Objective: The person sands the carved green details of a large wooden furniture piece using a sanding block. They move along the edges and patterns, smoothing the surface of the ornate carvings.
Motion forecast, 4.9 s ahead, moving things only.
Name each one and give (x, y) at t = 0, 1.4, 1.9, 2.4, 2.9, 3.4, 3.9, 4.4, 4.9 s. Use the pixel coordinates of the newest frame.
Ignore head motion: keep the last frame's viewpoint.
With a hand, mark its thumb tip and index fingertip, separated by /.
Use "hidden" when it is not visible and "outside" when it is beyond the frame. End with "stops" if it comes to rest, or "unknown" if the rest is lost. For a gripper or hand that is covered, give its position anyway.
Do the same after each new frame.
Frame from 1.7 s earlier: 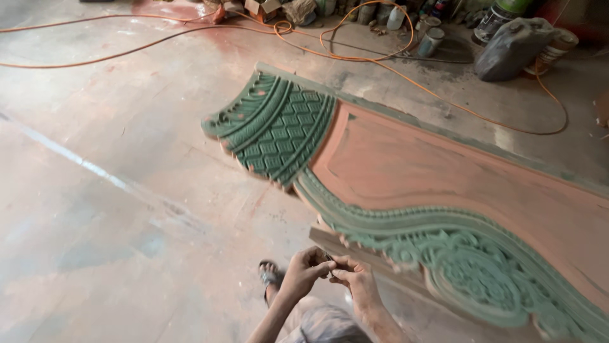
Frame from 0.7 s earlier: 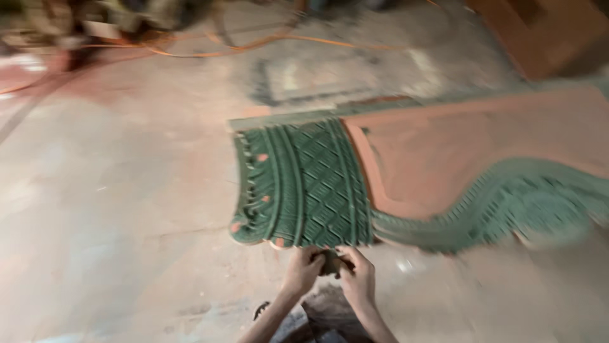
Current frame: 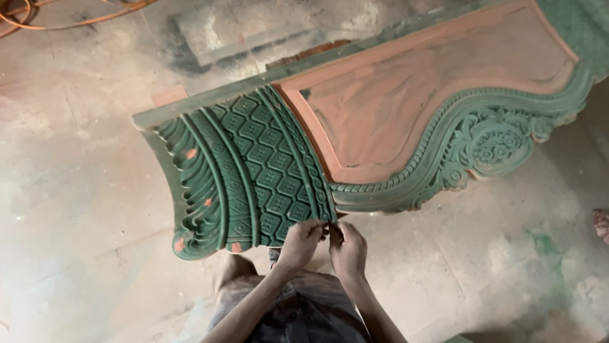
small folded piece of sandpaper: (333, 233) hidden hidden hidden hidden hidden hidden (337, 217) (332, 208)
left hand: (321, 226)/(327, 222) (304, 173)/(295, 159) (301, 177)/(294, 161) (278, 141)/(269, 125) (277, 140)/(269, 124) (279, 140)/(270, 125) (278, 140)/(270, 125) (295, 176)/(284, 158) (292, 179)/(281, 161)
right hand: (332, 228)/(332, 223) (328, 191)/(328, 185) (312, 153)/(310, 145) (287, 109)/(285, 99) (273, 89)/(268, 82) (284, 106)/(282, 102) (321, 173)/(319, 169) (337, 222)/(337, 217) (332, 212)/(333, 210)

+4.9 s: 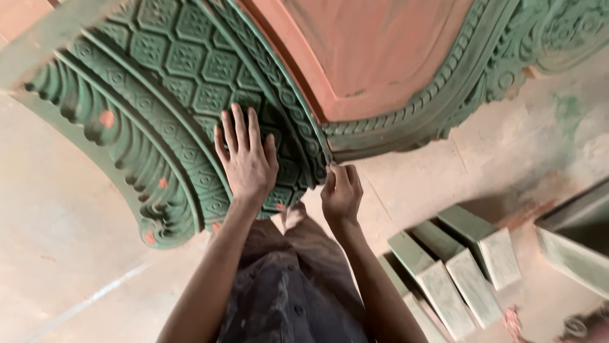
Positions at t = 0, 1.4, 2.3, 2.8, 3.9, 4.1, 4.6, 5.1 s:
small folded piece of sandpaper: (330, 165) (287, 77) outside outside (316, 129) (313, 120) (314, 122) (312, 117)
left hand: (269, 136)/(249, 110) (269, 138)/(249, 110) (247, 70)/(233, 37) (249, 73)/(235, 41) (250, 70)/(236, 39) (253, 74)/(238, 44) (248, 71)/(233, 40) (246, 68)/(231, 36)
right hand: (331, 171)/(331, 168) (292, 83)/(295, 82) outside outside (317, 121)/(317, 118) (317, 120)/(320, 119) (319, 127)/(320, 125) (311, 114)/(315, 114)

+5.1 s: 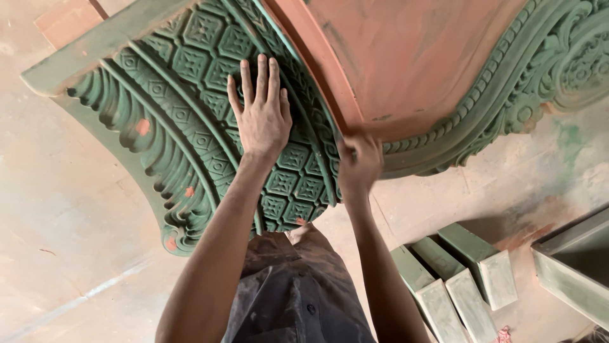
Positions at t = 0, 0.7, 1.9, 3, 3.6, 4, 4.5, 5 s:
small folded piece of sandpaper: (339, 140) (348, 164) (352, 205) (343, 200) hidden hidden hidden (350, 182)
left hand: (282, 90)/(271, 60) (285, 93)/(274, 63) (294, 139)/(281, 110) (297, 139)/(282, 109) (295, 141)/(282, 112) (296, 138)/(281, 109) (317, 166)/(296, 138) (316, 167)/(295, 140)
right hand: (338, 137)/(342, 137) (355, 173)/(355, 174) (354, 209)/(354, 210) (341, 205)/(342, 203) (336, 188)/(336, 187) (340, 197)/(340, 202) (354, 187)/(353, 177) (352, 187)/(353, 183)

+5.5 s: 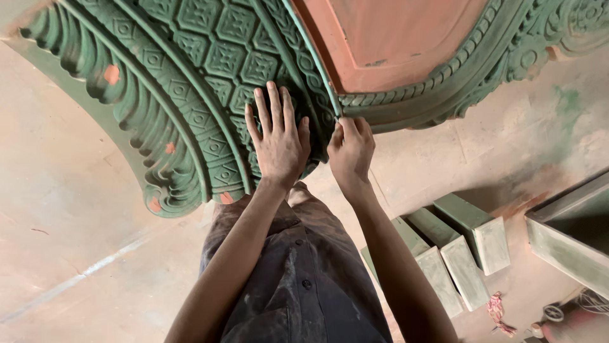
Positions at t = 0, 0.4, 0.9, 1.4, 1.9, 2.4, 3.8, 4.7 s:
small folded piece of sandpaper: (338, 120) hidden hidden hidden hidden (322, 72) hidden (291, 19)
left hand: (304, 119)/(280, 88) (305, 119)/(283, 89) (304, 119)/(281, 88) (305, 115)/(280, 86) (299, 101)/(264, 77) (301, 102)/(266, 77) (301, 100)/(266, 76) (261, 42)/(234, 11)
right hand: (340, 125)/(340, 121) (339, 119)/(338, 118) (339, 116)/(337, 113) (331, 94)/(329, 92) (331, 97)/(330, 93) (327, 79)/(325, 79) (317, 57)/(314, 58) (295, 20)/(292, 14)

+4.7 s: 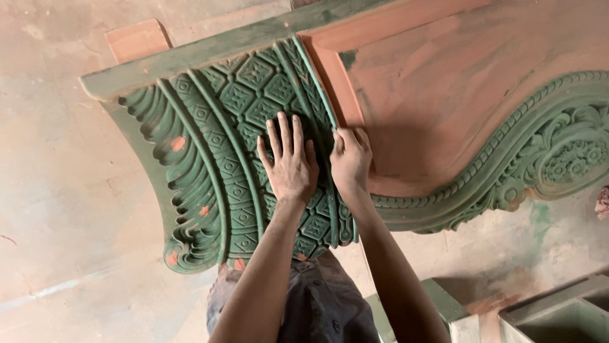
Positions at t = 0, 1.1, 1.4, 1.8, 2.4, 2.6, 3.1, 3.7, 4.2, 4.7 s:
small folded piece of sandpaper: (336, 131) (335, 125) (335, 122) (327, 101) (302, 68) (294, 57) (285, 42) (301, 80) (314, 111) (318, 119)
right hand: (339, 132)/(338, 128) (340, 124)/(340, 120) (338, 122)/(336, 122) (330, 103)/(329, 101) (306, 45)/(304, 45) (299, 56)/(297, 57) (291, 46)/(290, 48) (314, 105)/(313, 106) (317, 111)/(317, 112) (318, 121)/(318, 121)

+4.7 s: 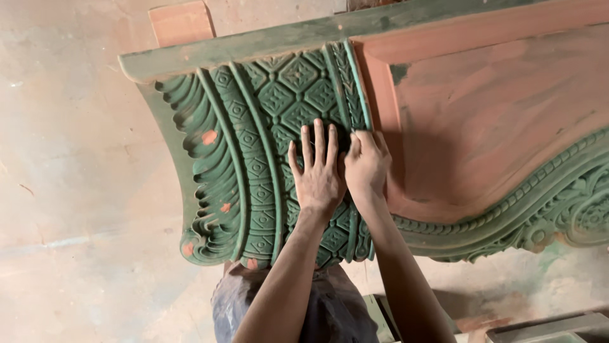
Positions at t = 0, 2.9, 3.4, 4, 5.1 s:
small folded piece of sandpaper: (354, 133) hidden hidden outside hidden

